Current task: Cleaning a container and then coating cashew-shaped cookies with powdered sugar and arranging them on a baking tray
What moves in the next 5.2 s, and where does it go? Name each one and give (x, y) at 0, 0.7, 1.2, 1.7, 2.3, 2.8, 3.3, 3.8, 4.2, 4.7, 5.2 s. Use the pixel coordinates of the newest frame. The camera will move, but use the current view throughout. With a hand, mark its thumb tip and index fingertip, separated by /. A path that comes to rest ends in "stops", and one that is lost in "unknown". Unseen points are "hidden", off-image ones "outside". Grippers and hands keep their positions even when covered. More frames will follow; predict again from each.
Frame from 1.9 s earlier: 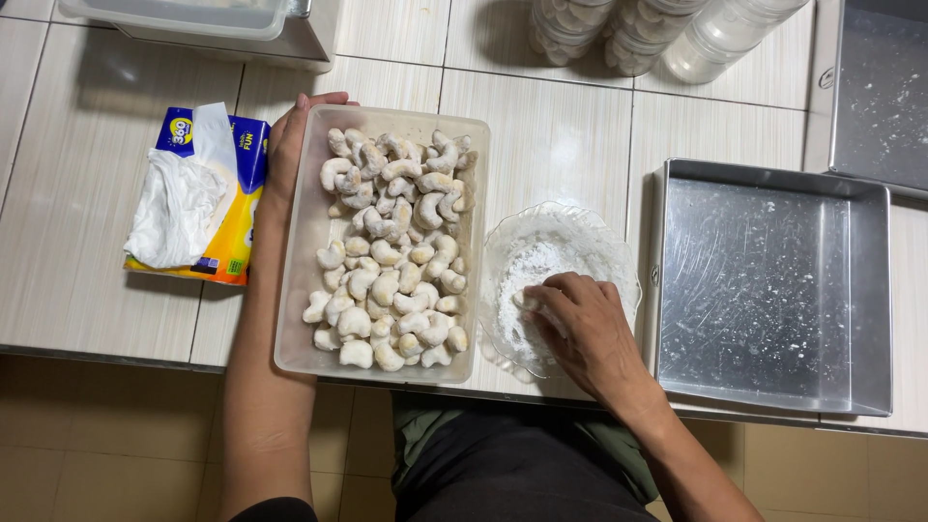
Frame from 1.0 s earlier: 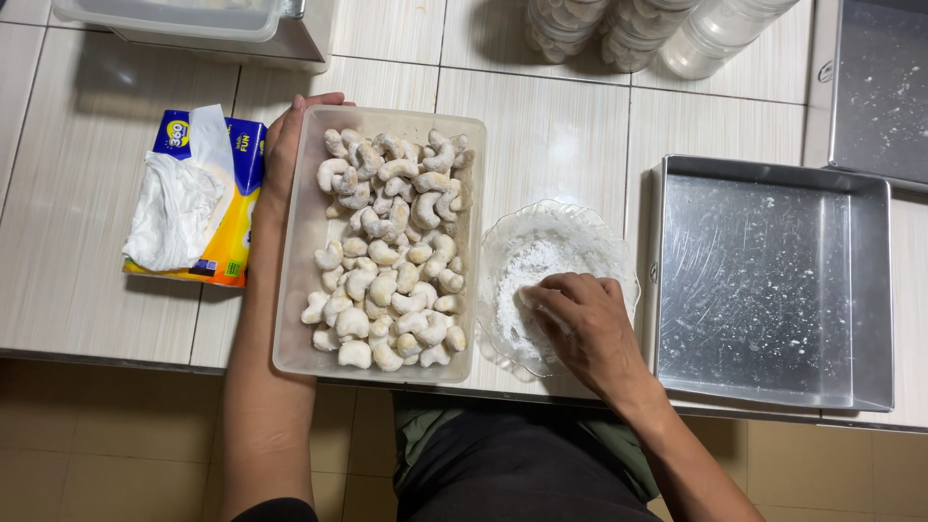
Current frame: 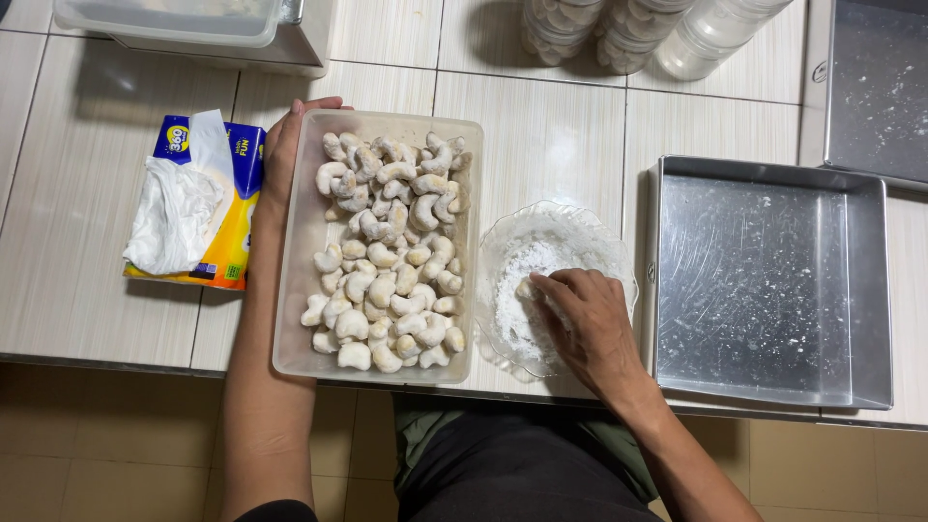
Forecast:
sugar-coated crescent cookie: (525, 290) (523, 294) (526, 311) (521, 305) (524, 295) (529, 302) (533, 309) (525, 304) (527, 308) (528, 312) (533, 302)
right hand: (536, 310)/(536, 280) (526, 310)/(529, 291) (538, 327)/(527, 307) (539, 324)/(525, 307) (534, 313)/(536, 300) (546, 306)/(544, 303) (551, 323)/(536, 309) (545, 322)/(532, 303) (545, 320)/(534, 306) (542, 331)/(538, 319) (539, 322)/(537, 307)

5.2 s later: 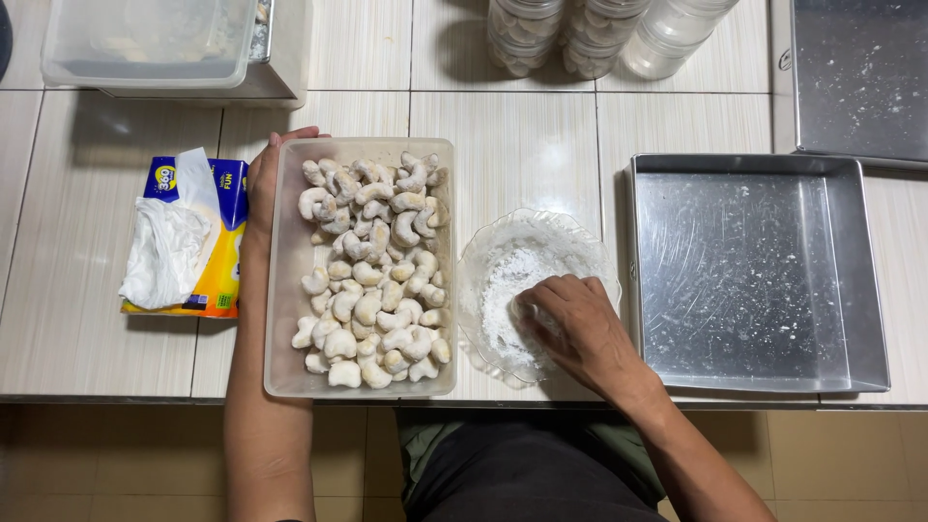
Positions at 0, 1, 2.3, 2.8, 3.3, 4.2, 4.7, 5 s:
sugar-coated crescent cookie: (516, 309) (506, 312) (517, 298) (515, 299) (536, 310) (652, 179) stops
right hand: (524, 328)/(521, 314) (518, 329)/(511, 315) (527, 311)/(520, 295) (539, 323)/(522, 284) (548, 314)/(539, 298) (662, 186)/(660, 168) (657, 186)/(659, 167) (665, 185)/(665, 164)

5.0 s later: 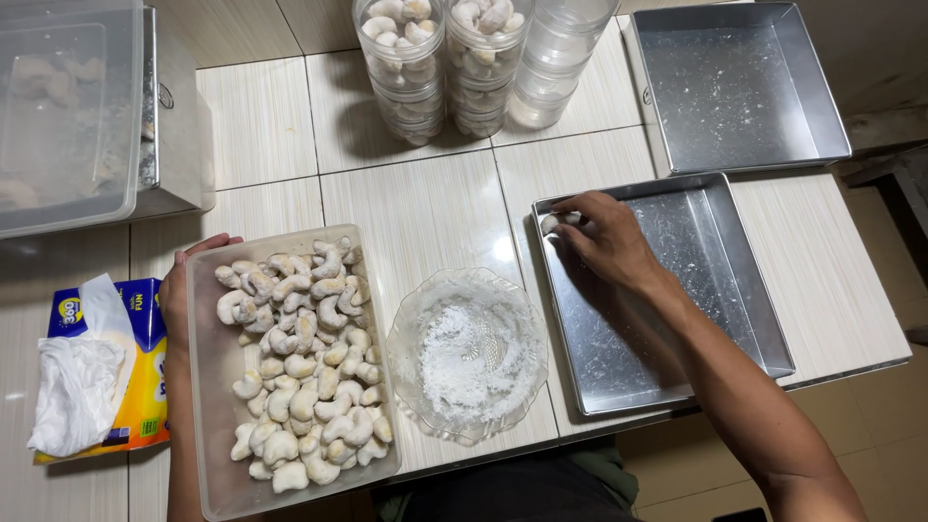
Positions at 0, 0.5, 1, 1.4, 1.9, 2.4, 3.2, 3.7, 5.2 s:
sugar-coated crescent cookie: hidden hidden hidden hidden hidden (402, 378) (451, 375) (436, 367) (442, 366)
left hand: (180, 252)/(223, 240) (170, 255)/(224, 238) (172, 255)/(226, 254) (173, 255)/(230, 258) (179, 246)/(231, 248) (179, 246)/(228, 248) (176, 248)/(221, 251) stops
right hand: (561, 228)/(557, 210) (492, 341)/(499, 340) (358, 396)/(352, 391) (297, 417)/(296, 417) (303, 417)/(297, 412) (410, 395)/(406, 384) (469, 384)/(461, 377) (456, 381)/(441, 373) (466, 381)/(446, 367)

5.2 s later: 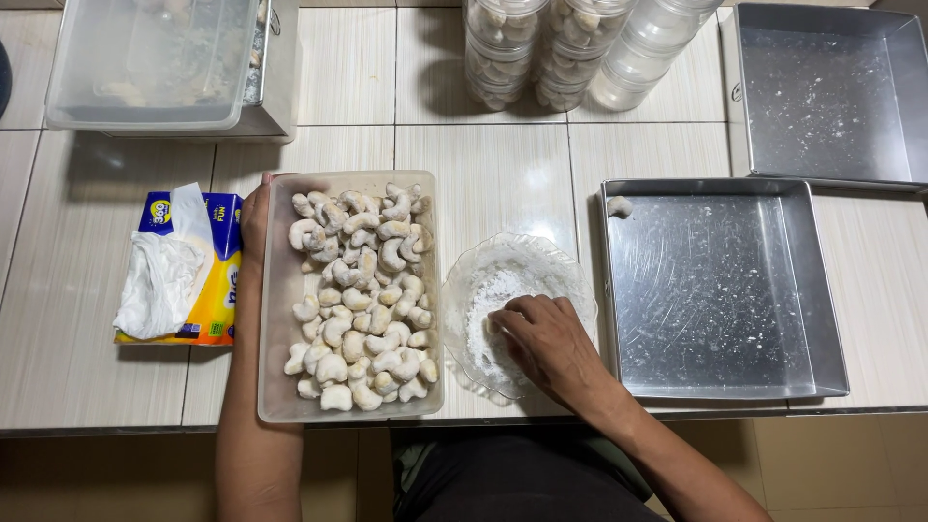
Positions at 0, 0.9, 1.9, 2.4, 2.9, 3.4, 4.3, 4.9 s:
left hand: (269, 166)/(301, 179) (265, 170)/(291, 186) (271, 167)/(301, 180) (263, 175)/(295, 186) (268, 170)/(303, 179) (263, 174)/(296, 182) (264, 174)/(299, 179) (253, 184)/(279, 160)

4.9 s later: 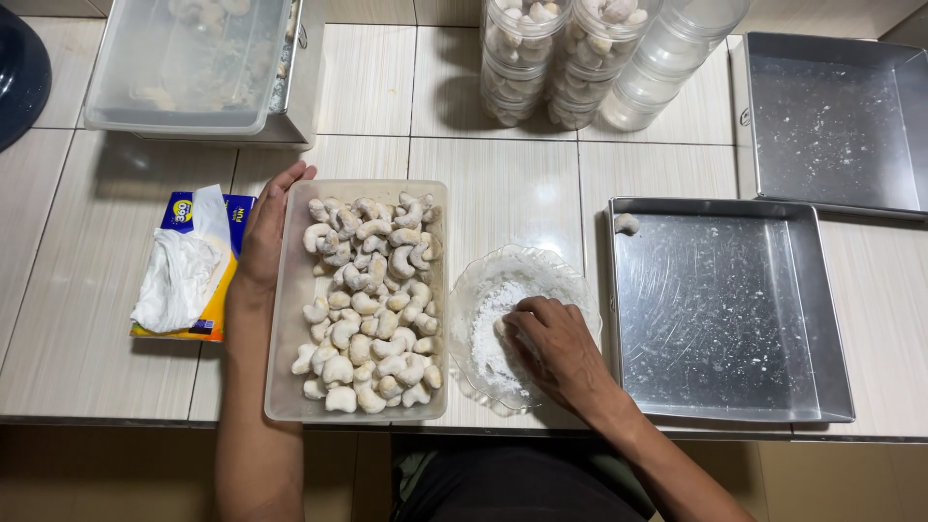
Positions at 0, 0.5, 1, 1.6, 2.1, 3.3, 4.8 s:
left hand: (269, 188)/(295, 166) (194, 492)/(205, 468) (413, 479)/(412, 456) unknown

